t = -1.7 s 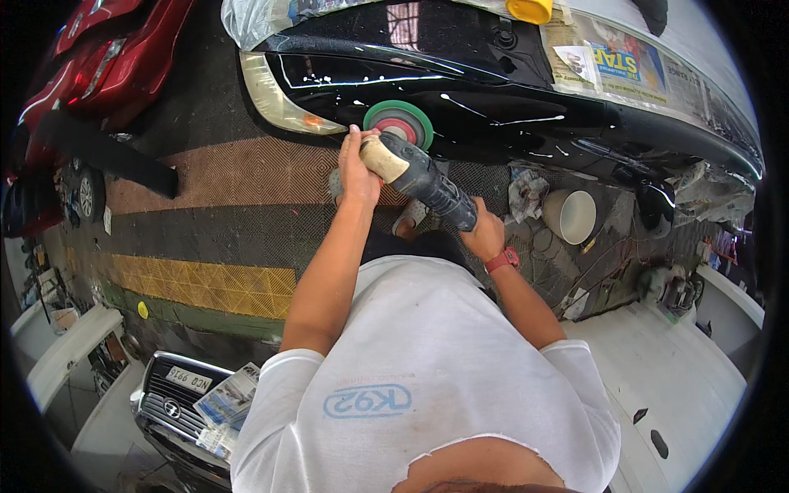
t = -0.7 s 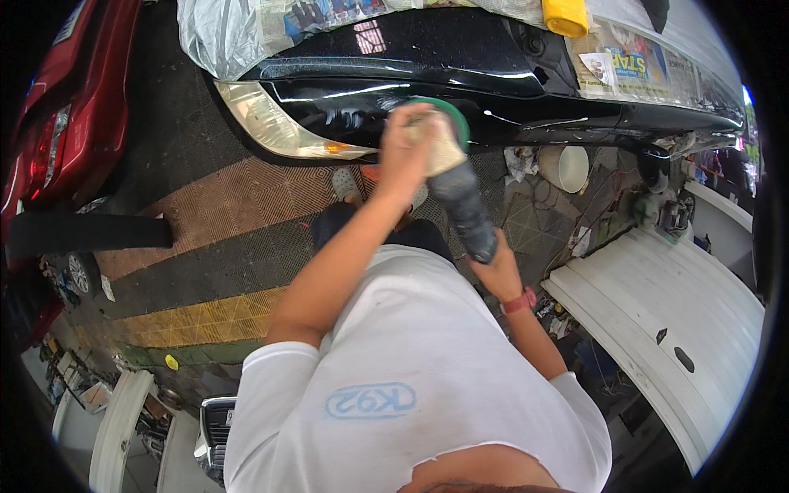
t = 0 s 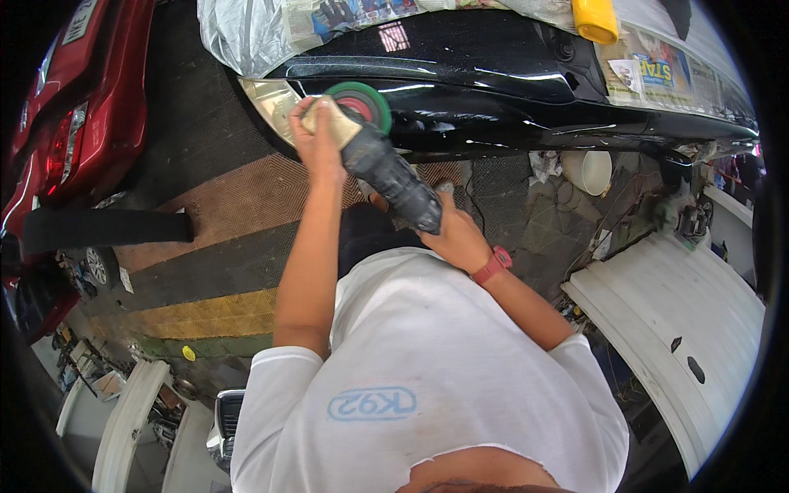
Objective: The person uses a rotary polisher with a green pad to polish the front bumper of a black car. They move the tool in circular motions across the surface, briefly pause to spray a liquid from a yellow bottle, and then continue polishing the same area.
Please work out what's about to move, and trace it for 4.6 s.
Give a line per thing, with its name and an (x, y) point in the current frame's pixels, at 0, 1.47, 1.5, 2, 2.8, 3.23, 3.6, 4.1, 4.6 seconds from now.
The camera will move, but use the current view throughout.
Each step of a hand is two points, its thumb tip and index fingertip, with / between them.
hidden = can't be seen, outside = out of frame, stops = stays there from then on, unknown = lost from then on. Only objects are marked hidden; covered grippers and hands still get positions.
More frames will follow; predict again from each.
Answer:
rotary polisher with green pad: (372, 158) (316, 145) (308, 144) (365, 161) (323, 141) (497, 167) (448, 182) (381, 178) (485, 183)
left hand: (320, 102)/(312, 98) (269, 96)/(265, 95) (256, 96)/(255, 96) (316, 113)/(312, 105) (270, 90)/(270, 83) (494, 118)/(486, 95) (419, 140)/(418, 131) (318, 150)/(317, 143) (468, 180)/(452, 161)
right hand: (422, 232)/(437, 195) (368, 219)/(385, 183) (359, 215)/(375, 181) (414, 237)/(430, 203) (375, 206)/(388, 177) (502, 239)/(517, 214) (476, 233)/(489, 208) (441, 224)/(450, 193) (524, 216)/(529, 194)

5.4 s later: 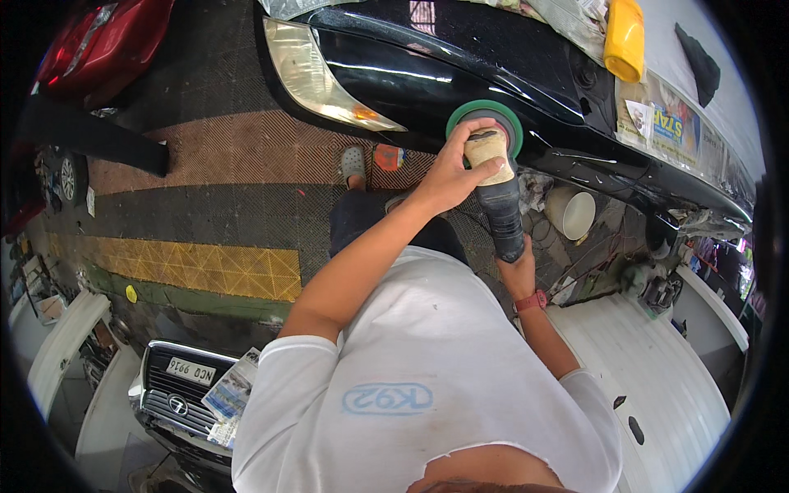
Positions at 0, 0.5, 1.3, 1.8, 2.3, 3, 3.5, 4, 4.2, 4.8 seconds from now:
rotary polisher with green pad: (497, 185) (338, 125) (346, 121) (396, 137) (302, 100) (327, 141) (289, 87) (258, 70) (255, 64) (292, 134)
left hand: (500, 165)/(492, 128) (289, 79)/(282, 72) (311, 60)/(304, 57) (371, 78)/(357, 66) (271, 48)/(266, 49) (290, 96)/(287, 97) (263, 33)/(261, 34) (238, 25)/(241, 26) (233, 23)/(236, 25) (258, 99)/(258, 99)
right hand: (497, 252)/(512, 233) (394, 198)/(406, 162) (380, 210)/(402, 180) (419, 229)/(439, 198) (338, 182)/(360, 156) (372, 217)/(394, 187) (309, 159)/(332, 136) (263, 124)/(297, 115) (257, 110)/(290, 103) (316, 187)/(341, 166)

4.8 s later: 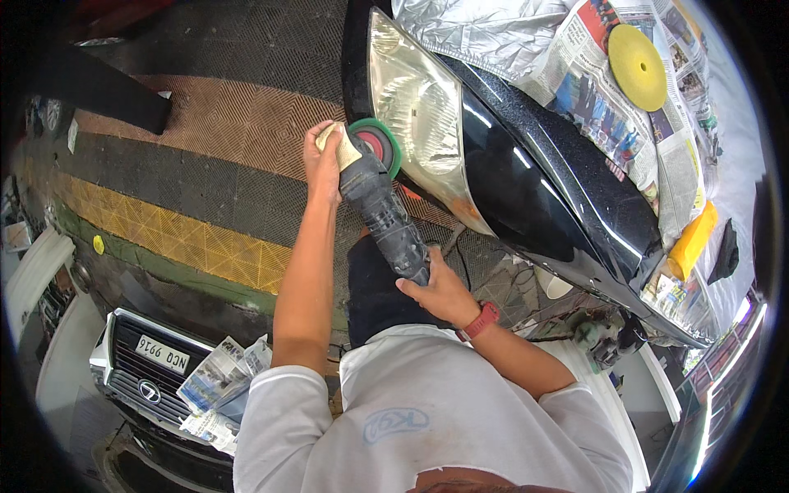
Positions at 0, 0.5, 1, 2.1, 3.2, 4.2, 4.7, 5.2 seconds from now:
rotary polisher with green pad: (376, 197) (375, 126) (385, 216) (380, 136) (374, 195) (431, 245) (423, 232) (481, 279)
left hand: (336, 126)/(330, 120) (356, 35)/(348, 29) (352, 152)/(344, 142) (363, 40)/(353, 32) (335, 139)/(333, 137) (397, 205)/(393, 207) (372, 185)/(370, 183) (464, 247)/(453, 242)
right hand: (400, 280)/(420, 250) (382, 225)/(403, 199) (410, 301)/(430, 269) (384, 236)/(402, 210) (405, 270)/(425, 240) (459, 297)/(473, 273) (459, 281)/(473, 255) (500, 319)/(512, 294)

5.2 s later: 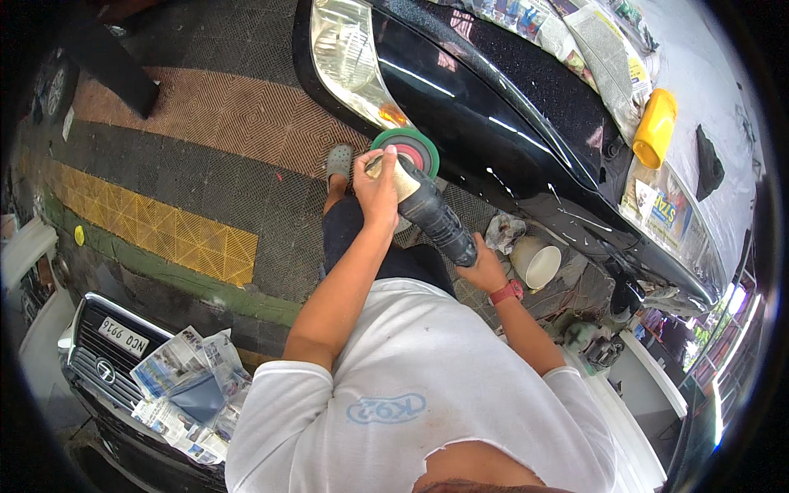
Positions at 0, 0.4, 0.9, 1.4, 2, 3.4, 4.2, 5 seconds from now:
rotary polisher with green pad: (423, 201) (371, 162) (423, 203) (409, 194) (391, 180) (492, 190) (475, 194) (392, 125)
left hand: (389, 145)/(382, 149) (332, 95)/(324, 100) (405, 149)/(392, 137) (391, 132)/(380, 121) (373, 115)/(362, 106) (406, 130)/(359, 115) (399, 123)/(360, 130) (351, 57)/(340, 49)
right hand: (459, 263)/(470, 233) (405, 232)/(416, 204) (447, 281)/(455, 248) (431, 272)/(444, 240) (412, 260)/(424, 228) (474, 277)/(490, 252) (472, 280)/(485, 258) (418, 218)/(435, 190)

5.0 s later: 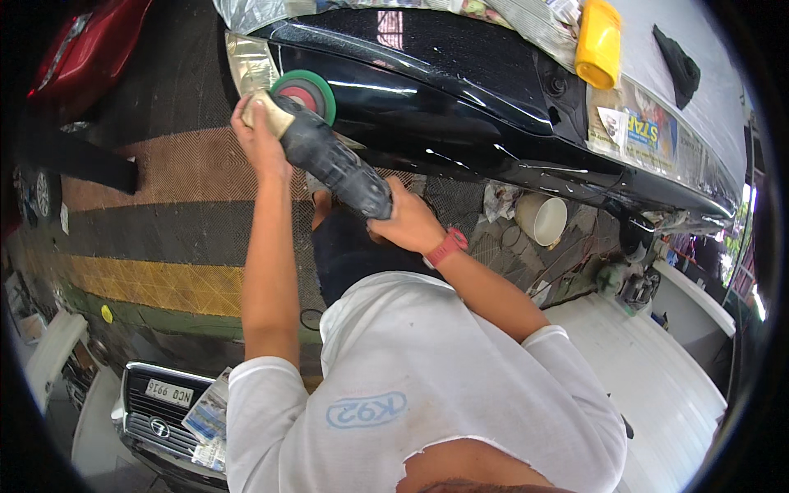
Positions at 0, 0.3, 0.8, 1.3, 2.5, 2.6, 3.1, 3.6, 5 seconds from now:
rotary polisher with green pad: (317, 145) (467, 192) (342, 144) (269, 109) (298, 159) (289, 157) (454, 194) (448, 177) (508, 191)
left hand: (257, 101)/(251, 95) (465, 150)/(442, 117) (301, 77)/(289, 71) (237, 48)/(234, 47) (247, 102)/(260, 101) (235, 102)/(249, 101) (461, 161)/(457, 140) (449, 121)/(435, 99) (512, 119)/(493, 101)
right hand: (373, 222)/(384, 189) (474, 281)/(491, 247) (373, 238)/(392, 203) (295, 196)/(322, 169) (345, 238)/(362, 208) (338, 234)/(355, 203) (447, 262)/(466, 238) (445, 255)/(464, 231) (508, 259)/(515, 228)

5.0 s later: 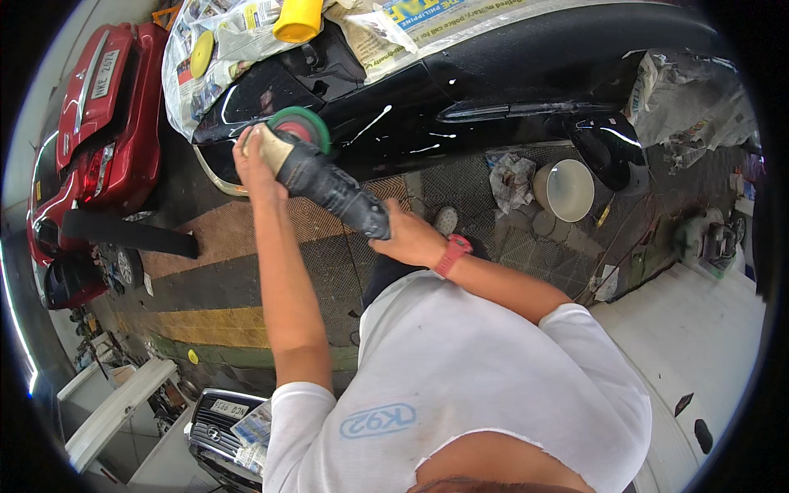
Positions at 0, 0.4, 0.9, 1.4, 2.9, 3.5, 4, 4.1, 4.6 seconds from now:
rotary polisher with green pad: (316, 176) (373, 162) (407, 156) (345, 175) (420, 171) (454, 152) (430, 173) (463, 160) (392, 195)
left hand: (261, 127)/(254, 123) (314, 112)/(308, 102) (355, 93)/(343, 80) (283, 131)/(276, 124) (371, 142)/(357, 130) (418, 103)/(400, 86) (391, 160)/(379, 147) (440, 155)/(426, 134) (339, 191)/(335, 186)
right hand: (378, 241)/(391, 207) (422, 247)/(442, 212) (446, 246)/(465, 212) (413, 241)/(424, 205) (468, 221)/(477, 189) (477, 228)/(493, 198) (479, 210)/(485, 181) (497, 204)/(506, 178) (459, 213)/(456, 187)

